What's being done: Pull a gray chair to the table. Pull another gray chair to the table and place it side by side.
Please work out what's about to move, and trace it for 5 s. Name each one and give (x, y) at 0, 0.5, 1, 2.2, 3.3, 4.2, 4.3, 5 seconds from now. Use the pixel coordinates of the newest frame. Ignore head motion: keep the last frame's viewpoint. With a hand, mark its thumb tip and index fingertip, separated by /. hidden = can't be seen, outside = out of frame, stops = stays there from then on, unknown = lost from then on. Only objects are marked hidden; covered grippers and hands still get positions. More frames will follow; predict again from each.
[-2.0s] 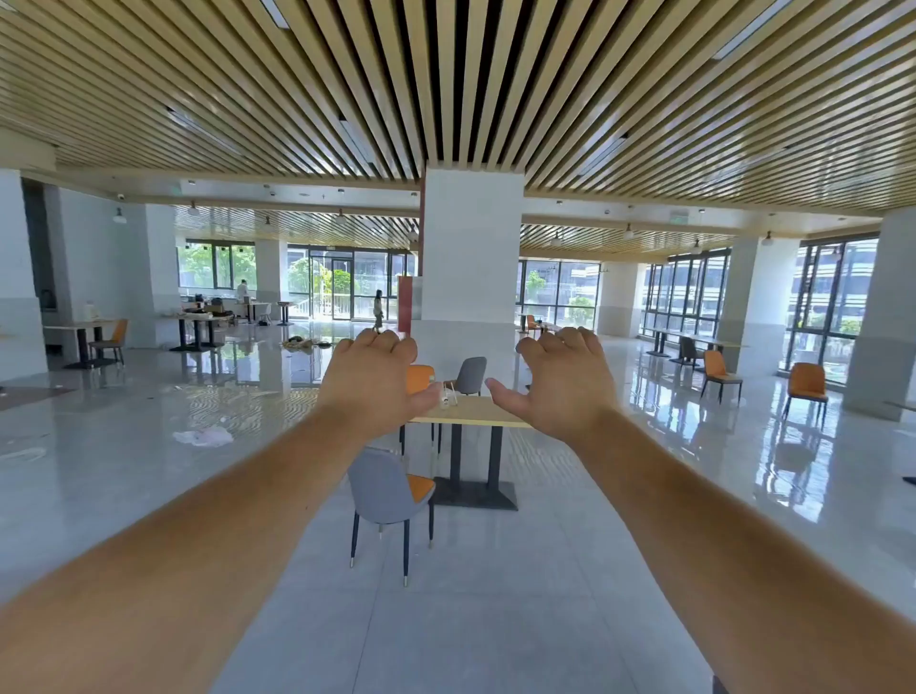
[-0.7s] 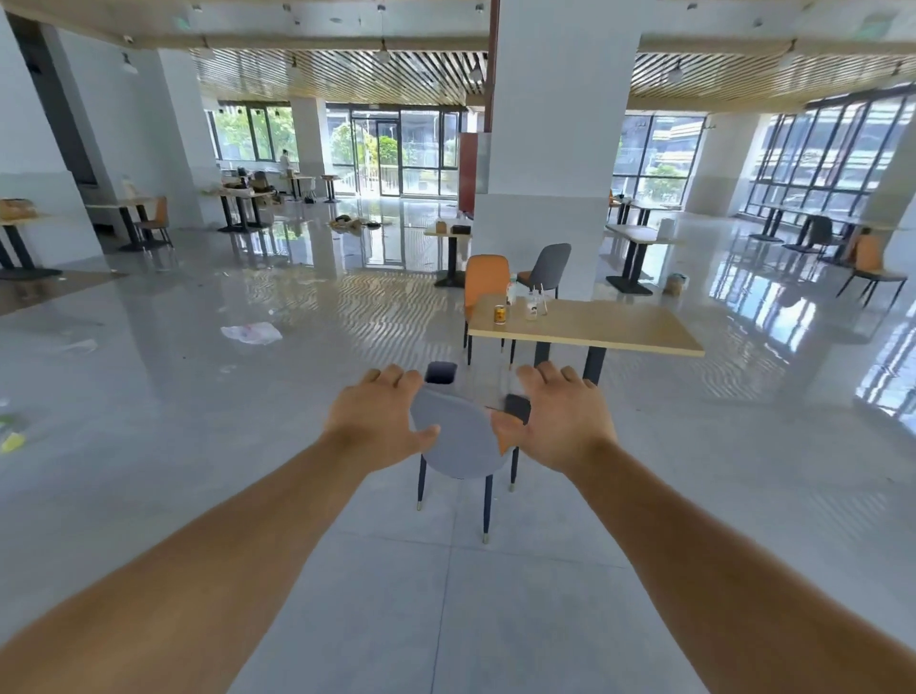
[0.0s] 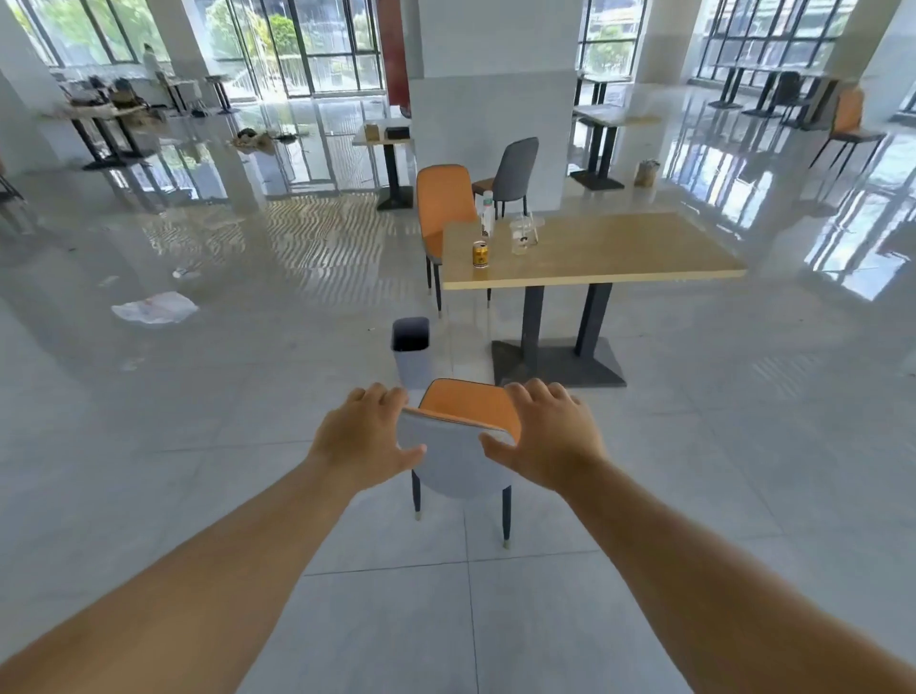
gray chair with orange seat: (461, 436) (461, 436) (469, 414) (504, 347) hidden hidden hidden hidden
left hand: (423, 447)/(401, 403) (416, 412)/(414, 382) (414, 397)/(422, 389) (503, 321)/(499, 317) outside unknown
right hand: (476, 435)/(506, 392) (436, 414)/(464, 390) (463, 406)/(468, 400) (534, 320)/(538, 313) outside unknown

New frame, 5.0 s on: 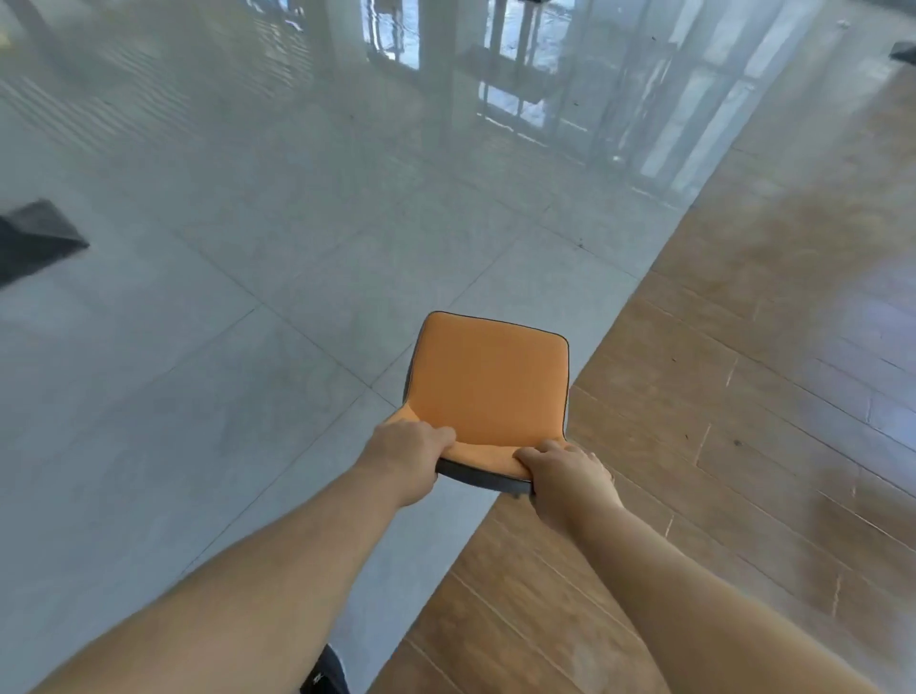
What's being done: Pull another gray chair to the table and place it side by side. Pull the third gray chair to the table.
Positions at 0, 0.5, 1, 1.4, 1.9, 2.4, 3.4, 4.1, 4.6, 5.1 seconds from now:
gray chair with orange seat: (487, 398) (283, 379) (171, 331) (97, 276) outside outside outside outside outside outside
left hand: (425, 457)/(440, 451) (161, 443)/(168, 429) (70, 351)/(73, 338) outside outside outside outside outside outside outside
right hand: (544, 483)/(522, 473) (274, 416)/(260, 408) (162, 312)/(147, 312) (84, 240)/(70, 242) outside outside outside outside outside outside

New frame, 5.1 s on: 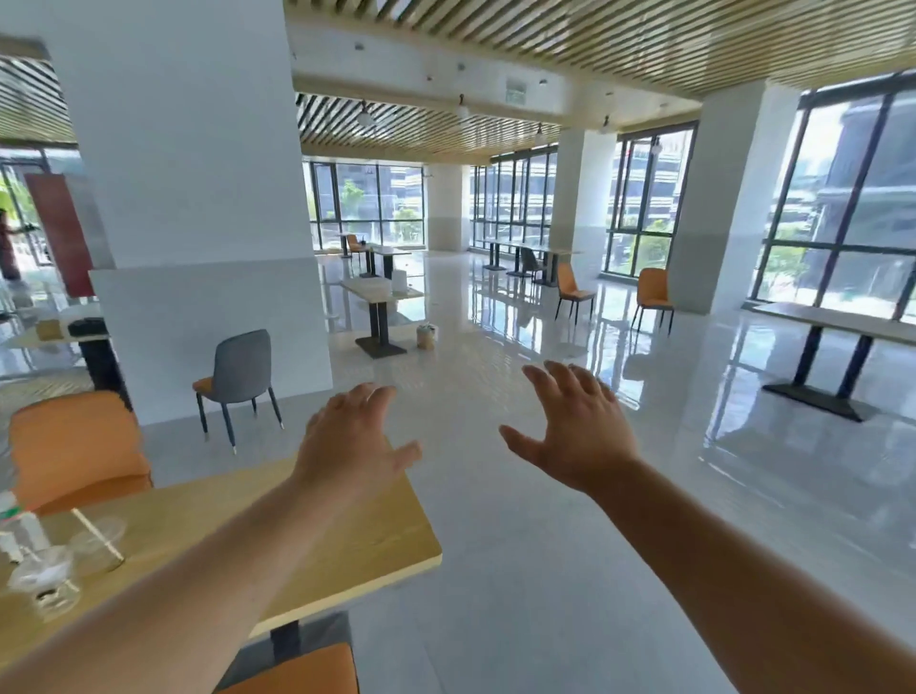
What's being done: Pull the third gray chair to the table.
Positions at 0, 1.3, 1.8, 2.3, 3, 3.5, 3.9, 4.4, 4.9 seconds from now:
gray chair with orange seat: (236, 372) (236, 372) (236, 372) (236, 372) (236, 372) (236, 372) (236, 374) (243, 387) (281, 410)
left hand: (422, 441)/(392, 384) (498, 319)/(482, 309) (417, 302)/(400, 297) (358, 287)/(344, 281) (289, 298)/(274, 296) (243, 340)/(231, 337) (238, 344)/(236, 341) (274, 345)/(272, 345) (313, 354)/(312, 355)
right hand: (504, 426)/(529, 365) (516, 315)/(518, 305) (430, 294)/(428, 286) (376, 277)/(373, 272) (302, 287)/(296, 285) (254, 328)/(246, 325) (255, 338)/(250, 339) (275, 338)/(270, 339) (299, 350)/(298, 353)

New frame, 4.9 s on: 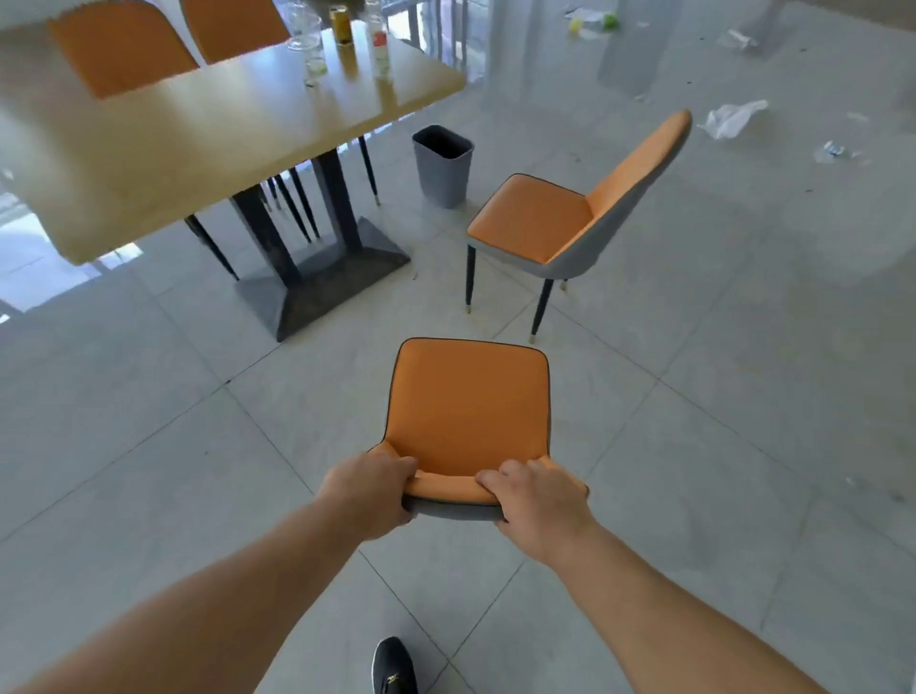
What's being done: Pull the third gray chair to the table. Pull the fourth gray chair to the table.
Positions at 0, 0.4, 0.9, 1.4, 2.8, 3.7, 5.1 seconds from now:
gray chair with orange seat: (468, 422) (344, 376) (289, 304) (257, 260) (260, 341) (260, 341) (298, 263)
gray chair with orange seat: (565, 222) (565, 222) (565, 222) (565, 222) (553, 229) (394, 238) (408, 239)
left hand: (417, 503)/(408, 490) (316, 432)/(296, 423) (258, 315)/(246, 308) (200, 255)/(191, 249) (649, 168)/(640, 156) (406, 183)/(417, 176) (355, 207)/(349, 206)
right hand: (492, 507)/(478, 481) (372, 394)/(348, 384) (316, 274)/(305, 272) (249, 232)/(246, 214) (669, 134)/(650, 144) (441, 161)/(434, 168) (437, 171)/(435, 165)

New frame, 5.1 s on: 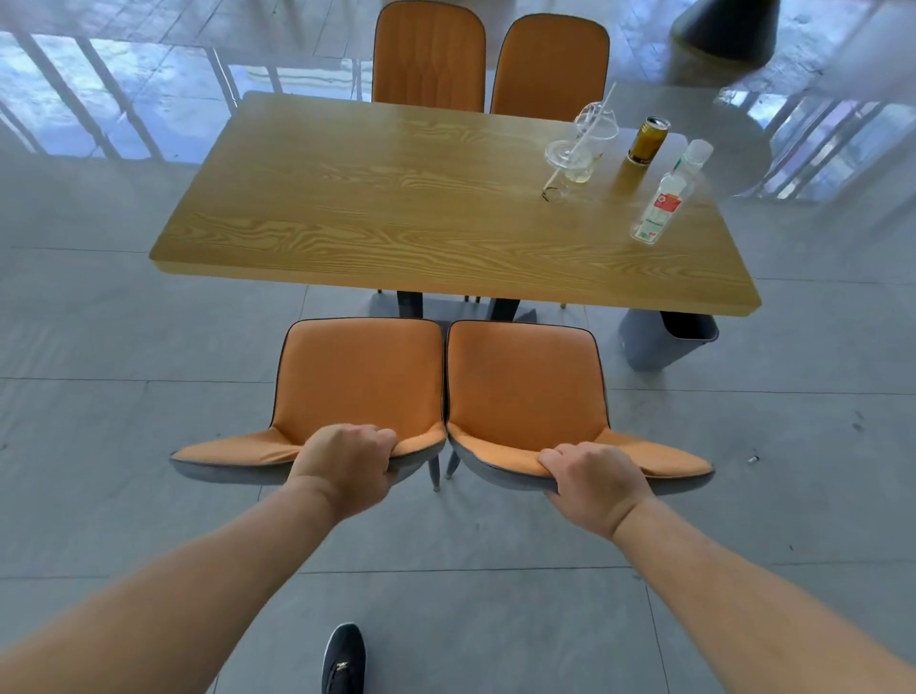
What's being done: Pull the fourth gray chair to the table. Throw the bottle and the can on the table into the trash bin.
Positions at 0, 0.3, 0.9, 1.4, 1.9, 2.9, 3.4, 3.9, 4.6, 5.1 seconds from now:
gray chair with orange seat: (351, 398) (352, 400) (502, 329) stops
gray chair with orange seat: (532, 401) (533, 403) (674, 342) stops
clear plastic bottle with white cap: (670, 196) (670, 196) (670, 196) (670, 196) (670, 196) (670, 196) (670, 196) (649, 212) (689, 221) (704, 255)
gold drink can: (647, 142) (647, 142) (647, 142) (647, 142) (647, 142) (647, 142) (647, 142) (662, 132) (741, 150) (766, 181)
left hand: (390, 461)/(375, 465) (409, 476)/(378, 472) (639, 218)/(601, 80) outside outside outside (817, 107)/(783, 90) (708, 153)/(689, 142) (788, 133)/(772, 132) (804, 168)/(794, 169)
right hand: (551, 484)/(555, 475) (542, 484)/(550, 471) (703, 242)/(813, 133) outside outside outside (886, 65)/(840, 32) (710, 120)/(679, 84) (766, 141)/(735, 128) (774, 182)/(745, 177)

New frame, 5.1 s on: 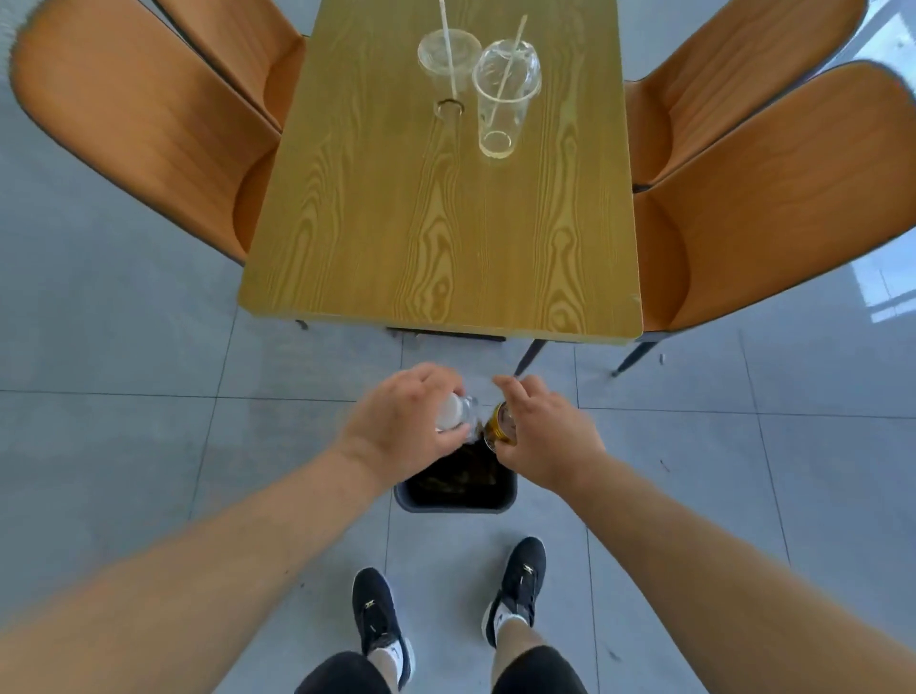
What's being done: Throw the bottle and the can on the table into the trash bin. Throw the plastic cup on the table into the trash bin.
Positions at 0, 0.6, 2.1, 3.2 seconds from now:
clear plastic bottle with white cap: (457, 415) (423, 451) stops
gold drink can: (499, 425) (453, 457) hidden hidden
clear plastic cup with domed lid and straw: (504, 97) (504, 97) (554, 174) (457, 507)
clear plastic cup with flat lid and straw: (449, 70) (449, 70) (460, 194) hidden
left hand: (464, 427)/(455, 396) (444, 407)/(427, 362) (472, 221)/(453, 147) (444, 487)/(422, 423)
right hand: (498, 441)/(498, 376) (495, 421)/(515, 359) (526, 200)/(589, 131) (471, 491)/(508, 425)

